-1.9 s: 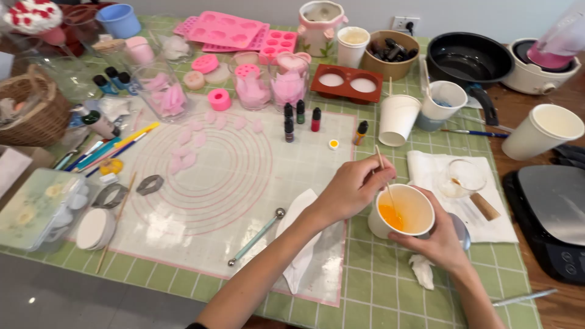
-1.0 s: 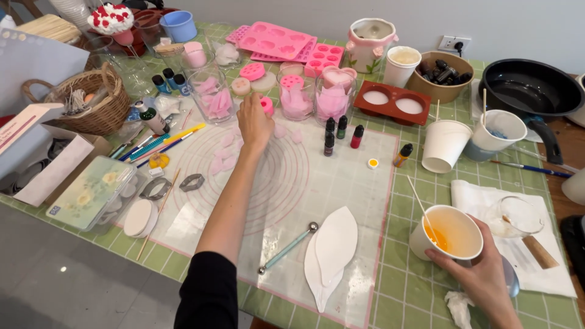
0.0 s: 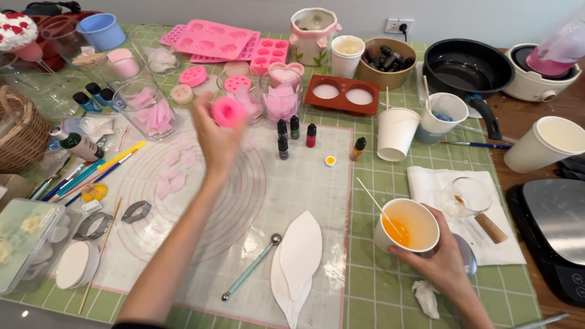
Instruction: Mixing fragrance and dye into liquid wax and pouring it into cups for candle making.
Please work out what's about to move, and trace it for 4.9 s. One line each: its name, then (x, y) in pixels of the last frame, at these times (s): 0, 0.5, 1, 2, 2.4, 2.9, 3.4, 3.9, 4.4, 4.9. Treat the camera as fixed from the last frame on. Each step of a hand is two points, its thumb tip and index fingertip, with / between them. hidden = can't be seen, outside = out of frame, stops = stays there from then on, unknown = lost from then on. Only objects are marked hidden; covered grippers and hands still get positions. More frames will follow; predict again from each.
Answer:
white paper cup for yellow wax: (407, 228) (410, 228) (406, 231) (396, 238) (397, 237) (398, 234) (397, 233) (401, 230) (392, 227) (386, 231)
wooden stirring stick: (378, 205) (381, 200) (372, 217) (339, 205) (360, 223) (370, 224) (372, 232) (314, 179) (306, 168) (307, 168)
small round pink silicone mold: (229, 111) (353, 243) (352, 262) (349, 253) stops
left hand: (248, 114)/(210, 94) (351, 261)/(359, 222) (360, 293)/(351, 239) (305, 190)/(324, 201) (352, 220)/(359, 225) (363, 223)/(367, 228) (367, 227)/(369, 231) (263, 155)/(276, 164) (253, 151)/(267, 157) (254, 151)/(268, 158)
right hand: (391, 251)/(415, 207) (395, 253)/(418, 206) (391, 256)/(413, 208) (390, 257)/(404, 212) (389, 256)/(403, 211) (388, 259)/(408, 208) (388, 257)/(407, 207) (393, 256)/(406, 205) (398, 251)/(387, 196) (398, 251)/(383, 206)

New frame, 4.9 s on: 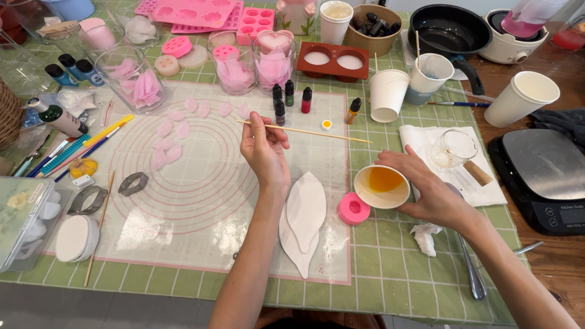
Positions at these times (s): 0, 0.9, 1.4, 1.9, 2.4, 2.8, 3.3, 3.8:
white paper cup for yellow wax: (382, 186) (388, 172) (389, 177) (388, 177) (385, 179) (387, 177) (387, 176) (391, 181)
wooden stirring stick: (304, 132) (311, 134) (337, 147) (341, 152) (345, 156) (345, 155) (341, 153) (372, 157)
left hand: (251, 116)/(266, 123) (254, 119)/(272, 126) (290, 130)/(305, 137) (305, 137)/(317, 145) (330, 147)/(338, 153) (327, 146)/(333, 152) (323, 144)/(331, 149) (372, 142)/(365, 132)
right hand: (393, 205)/(379, 162) (381, 200)/(390, 148) (375, 200)/(400, 156) (373, 200)/(398, 155) (373, 203)/(394, 157) (371, 200)/(397, 157) (372, 200)/(399, 156) (377, 203)/(400, 163)

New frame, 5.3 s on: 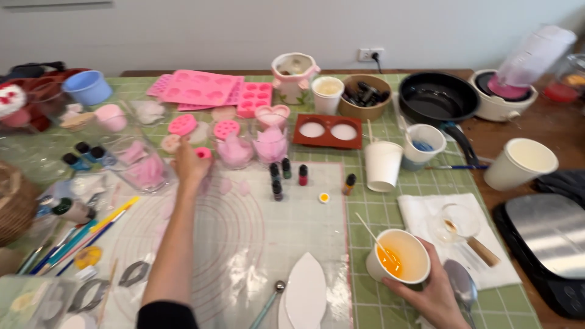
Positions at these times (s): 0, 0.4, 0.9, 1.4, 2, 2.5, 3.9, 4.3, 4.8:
white paper cup for yellow wax: (399, 257) (402, 257) (410, 262) (467, 250) (517, 218) (502, 213) (491, 210) stops
wooden stirring stick: (376, 239) (374, 233) (407, 257) (441, 250) (499, 239) (499, 237) (448, 208) (422, 198) (411, 198)
left hand: (210, 156)/(186, 136) (316, 221)/(307, 185) (415, 256)/(408, 259) (437, 243)/(441, 252) (492, 240)/(499, 243) (496, 237)/(502, 240) (439, 200)/(445, 205) (402, 192)/(416, 196) (384, 190)/(398, 196)
right hand: (386, 282)/(407, 239) (388, 282)/(411, 238) (394, 285)/(422, 239) (444, 273)/(485, 226) (524, 243)/(524, 197) (514, 235)/(505, 193) (509, 230)/(480, 189) (505, 232)/(469, 190) (510, 227)/(469, 193)

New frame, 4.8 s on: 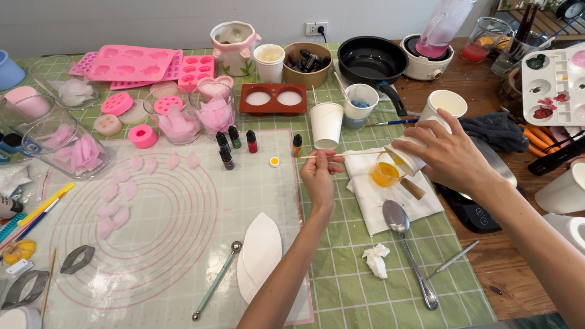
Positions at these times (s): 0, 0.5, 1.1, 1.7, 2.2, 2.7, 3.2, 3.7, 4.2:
white paper cup for yellow wax: (408, 156) (409, 154) (412, 153) (448, 158) (322, 193) (309, 199) (277, 120) (294, 115) (297, 117)
wooden stirring stick: (346, 154) (366, 159) (378, 167) (320, 140) (304, 159) (277, 151) (242, 67) (265, 74) (268, 78)
left hand: (322, 150)/(335, 154) (354, 153)/(360, 159) (380, 167)/(379, 170) (326, 132)/(336, 136) (314, 142)/(300, 156) (316, 221)/(280, 144) (288, 135)/(245, 63) (304, 123)/(269, 65) (310, 126)/(275, 75)
right hand: (424, 167)/(390, 142) (424, 166)/(389, 142) (423, 170)/(403, 136) (434, 179)/(460, 137) (316, 218)/(324, 172) (303, 224)/(311, 180) (308, 215)/(321, 175) (308, 227)/(313, 189) (310, 227)/(313, 193)

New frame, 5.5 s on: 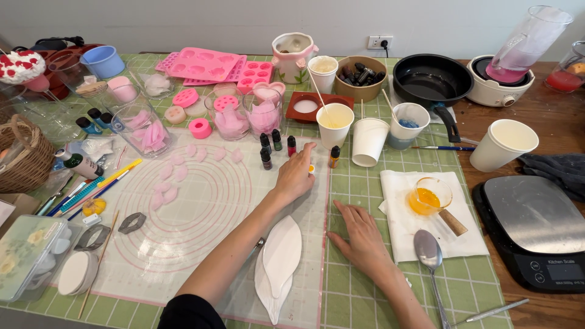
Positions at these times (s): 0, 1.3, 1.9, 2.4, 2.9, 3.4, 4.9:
small glass cup with wooden handle: (429, 196) (429, 196) (429, 196) (429, 196) (429, 194) (435, 189) (448, 176)
large metal spoon: (435, 282) (435, 282) (435, 282) (435, 282) (435, 282) (435, 282) (458, 272)
left hand: (309, 177)/(312, 144) (297, 173)/(302, 146) (295, 174)/(300, 149) (299, 192)/(302, 165) (304, 204)/(306, 180) (310, 211)/(312, 189) (269, 221)/(268, 202)
right hand: (330, 236)/(338, 200) (329, 236)/(336, 201) (329, 237)/(335, 201) (382, 209)/(389, 190) (442, 220)/(452, 222) (445, 213)/(453, 216) (462, 273)/(471, 276)

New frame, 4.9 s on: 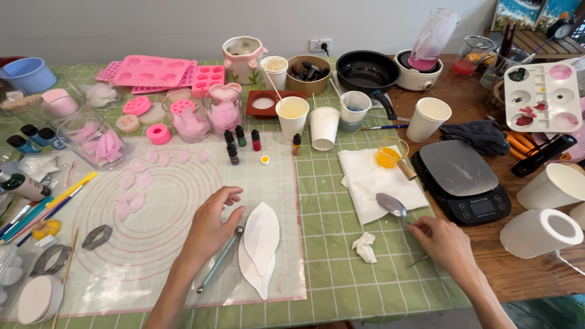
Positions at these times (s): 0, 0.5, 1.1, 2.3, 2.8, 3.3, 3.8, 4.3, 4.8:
large metal spoon: (407, 220) (412, 213) (426, 214) (435, 208) (436, 208) (447, 216) (444, 221) (439, 226) (436, 220)
left hand: (243, 210)/(239, 192) (261, 213)/(259, 196) (351, 217)/(352, 209) (393, 193)/(393, 193) (390, 194)/(389, 194) (384, 195)/(381, 195) (385, 193)/(383, 192) (355, 156)/(349, 160) (351, 139)/(347, 125)
right hand: (410, 229)/(417, 231) (417, 220)/(419, 218) (434, 219)/(430, 221) (445, 219)/(446, 215) (445, 219)/(446, 214) (452, 224)/(454, 219) (451, 228)/(452, 223) (443, 233)/(447, 229) (456, 166)/(458, 161)

